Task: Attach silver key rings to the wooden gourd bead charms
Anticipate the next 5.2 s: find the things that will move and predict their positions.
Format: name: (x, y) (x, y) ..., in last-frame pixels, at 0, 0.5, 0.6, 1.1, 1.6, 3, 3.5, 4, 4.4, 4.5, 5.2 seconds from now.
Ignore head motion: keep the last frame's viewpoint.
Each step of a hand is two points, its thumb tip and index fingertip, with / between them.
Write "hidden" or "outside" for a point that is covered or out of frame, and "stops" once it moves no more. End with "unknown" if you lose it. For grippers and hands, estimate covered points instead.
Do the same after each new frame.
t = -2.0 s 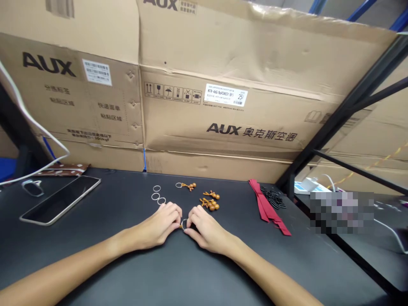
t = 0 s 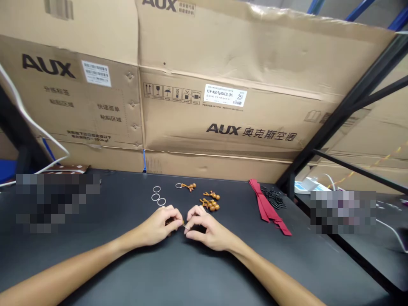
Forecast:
silver key ring: (186, 226) (186, 226) (186, 224) (186, 222) (185, 221) (193, 214) (200, 207) stops
silver key ring: (178, 185) (178, 185) (178, 185) (178, 185) (178, 185) (178, 185) (178, 185) (180, 184) (185, 217) (183, 223) (182, 228)
wooden gourd bead charm: (175, 225) (175, 225) (174, 225) (174, 225) (172, 228) hidden hidden hidden (158, 196) stops
wooden gourd bead charm: (191, 187) (191, 187) (191, 187) (191, 187) (191, 187) (191, 187) (191, 187) (192, 186) (180, 202) (176, 214) (174, 226)
left hand: (183, 221)/(180, 228) (183, 224)/(180, 231) (182, 222)/(180, 229) (182, 220)/(179, 227) (182, 218)/(179, 227) (177, 214)/(176, 220) (169, 201)/(171, 194) (183, 197)/(185, 189) (182, 230)/(189, 226) (178, 240)/(189, 236) (174, 227)/(172, 231)
right hand: (186, 237)/(186, 235) (185, 232)/(187, 236) (185, 233)/(185, 234) (187, 228)/(186, 232) (187, 230)/(184, 229) (191, 220)/(193, 222) (197, 212)/(194, 198) (198, 210)/(194, 201) (192, 220)/(187, 207) (191, 226)/(181, 214) (185, 237)/(185, 231)

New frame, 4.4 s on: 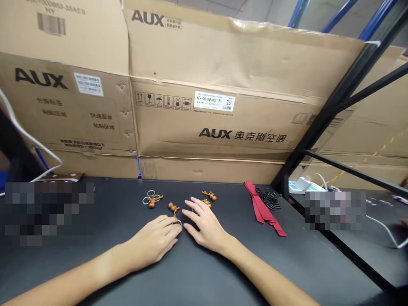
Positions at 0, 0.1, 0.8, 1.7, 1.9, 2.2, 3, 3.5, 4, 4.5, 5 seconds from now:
silver key ring: (178, 223) (175, 229) (174, 235) (181, 226) (180, 226) (180, 231) (179, 231) (178, 231) (178, 229) (179, 226) (179, 224)
wooden gourd bead charm: (173, 208) (169, 220) (166, 232) (174, 227) (174, 228) (173, 229) (172, 229) (172, 231) (172, 230) (166, 235) (175, 230)
left hand: (176, 236)/(183, 232) (172, 247)/(183, 243) (168, 233)/(166, 238) (174, 225)/(173, 234) (174, 224)/(171, 235) (175, 226)/(171, 237) (175, 225)/(171, 236) (176, 227)/(174, 238) (175, 225)/(174, 237) (173, 222)/(173, 233) (176, 228)/(176, 237)
right hand: (187, 225)/(181, 213) (185, 232)/(175, 220) (179, 243)/(179, 238) (181, 228)/(181, 234) (182, 226)/(180, 234) (181, 232)/(182, 242) (179, 236)/(178, 238) (179, 236)/(181, 243) (181, 235)/(181, 240) (183, 232)/(180, 234) (183, 229)/(181, 231)

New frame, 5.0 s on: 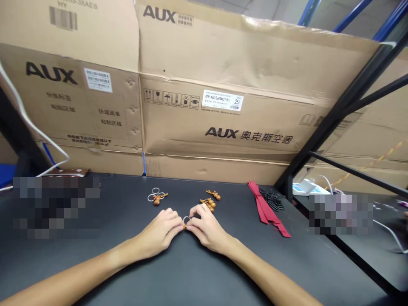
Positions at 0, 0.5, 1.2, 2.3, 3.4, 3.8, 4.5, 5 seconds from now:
silver key ring: (186, 221) (187, 226) (186, 229) (185, 227) (197, 210) (192, 212) (184, 208) (182, 208)
wooden gourd bead charm: (158, 200) (158, 200) (158, 200) (158, 200) (160, 197) (167, 201) (184, 222) (177, 237)
wooden gourd bead charm: (182, 227) (179, 227) (170, 236) (170, 235) (175, 225) (175, 231) (183, 242) (181, 243)
left hand: (183, 225)/(182, 234) (180, 221)/(178, 232) (180, 224)/(175, 235) (180, 222)/(177, 234) (174, 216)/(175, 216) (173, 216)/(175, 219) (180, 230)/(190, 228) (173, 218)/(184, 211)
right hand: (189, 226)/(187, 229) (189, 231)/(187, 232) (189, 234)/(187, 237) (189, 231)/(187, 235) (197, 214)/(195, 217) (192, 215)/(193, 218) (190, 222)/(184, 214) (177, 258)/(173, 235)

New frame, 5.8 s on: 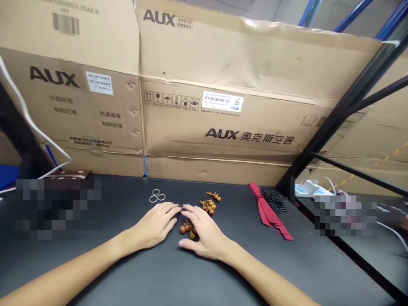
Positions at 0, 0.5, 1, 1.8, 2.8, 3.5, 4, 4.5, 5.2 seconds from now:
silver key ring: (182, 208) (175, 209) (169, 204) stops
silver key ring: (175, 207) (170, 204) (168, 202) (163, 197) stops
wooden gourd bead charm: (185, 228) (194, 218) (202, 210) (204, 206) stops
wooden gourd bead charm: (193, 232) (201, 224) (207, 217) (213, 214) (213, 214) (213, 214) (213, 214) (213, 214) (206, 217)
left hand: (175, 218)/(183, 210) (172, 218)/(178, 210) (168, 213)/(172, 203) (173, 249)/(183, 217) unknown
right hand: (180, 246)/(181, 214) (190, 233)/(181, 223) (196, 216)/(196, 198) (189, 252)/(184, 224) unknown

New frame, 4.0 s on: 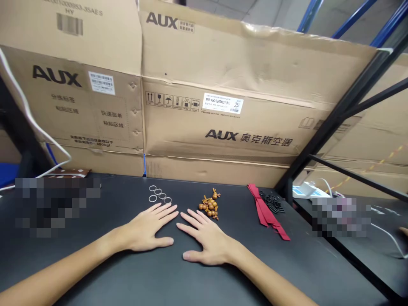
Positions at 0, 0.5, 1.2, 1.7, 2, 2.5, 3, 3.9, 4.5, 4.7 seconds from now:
silver key ring: (167, 201) (167, 201) (167, 201) (167, 201) (167, 201) (167, 201) (171, 205) (170, 220) (173, 228) (173, 228)
wooden gourd bead charm: (203, 206) (203, 206) (203, 206) (201, 206) (195, 209) stops
wooden gourd bead charm: (212, 213) (212, 213) (205, 216) (199, 218) (195, 220) (185, 227) (188, 225) (190, 229) stops
left hand: (171, 242)/(179, 213) (170, 241)/(179, 212) (170, 242)/(179, 213) (172, 264)/(186, 226) (172, 248)/(183, 219) (172, 237)/(178, 215) (171, 223)/(176, 212) (168, 216)/(174, 220) (171, 225)/(177, 225) (168, 229)/(171, 229)
right hand: (184, 261)/(177, 225) (181, 268)/(174, 228) (188, 234)/(186, 215) (198, 222)/(195, 219) (193, 230)/(188, 230) (194, 231)/(183, 226) (191, 228)/(186, 223) (187, 232)/(187, 230) (187, 232)/(188, 233) (187, 232)/(189, 233)

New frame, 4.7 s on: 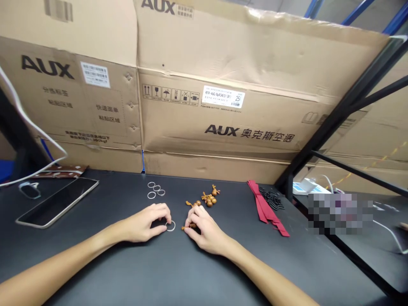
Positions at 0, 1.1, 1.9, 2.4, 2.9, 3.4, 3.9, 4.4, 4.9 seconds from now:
silver key ring: (171, 226) (179, 221) stops
left hand: (167, 226)/(170, 226) (177, 218)/(175, 227) (179, 219)/(176, 227) (176, 222)/(174, 231) stops
right hand: (186, 229)/(188, 230) (186, 220)/(188, 224) (186, 221)/(188, 224) (188, 220)/(189, 224) (187, 224)/(187, 227) (186, 225)/(187, 227) (186, 224)/(187, 227) (186, 226)/(187, 229) (189, 225)/(188, 220)

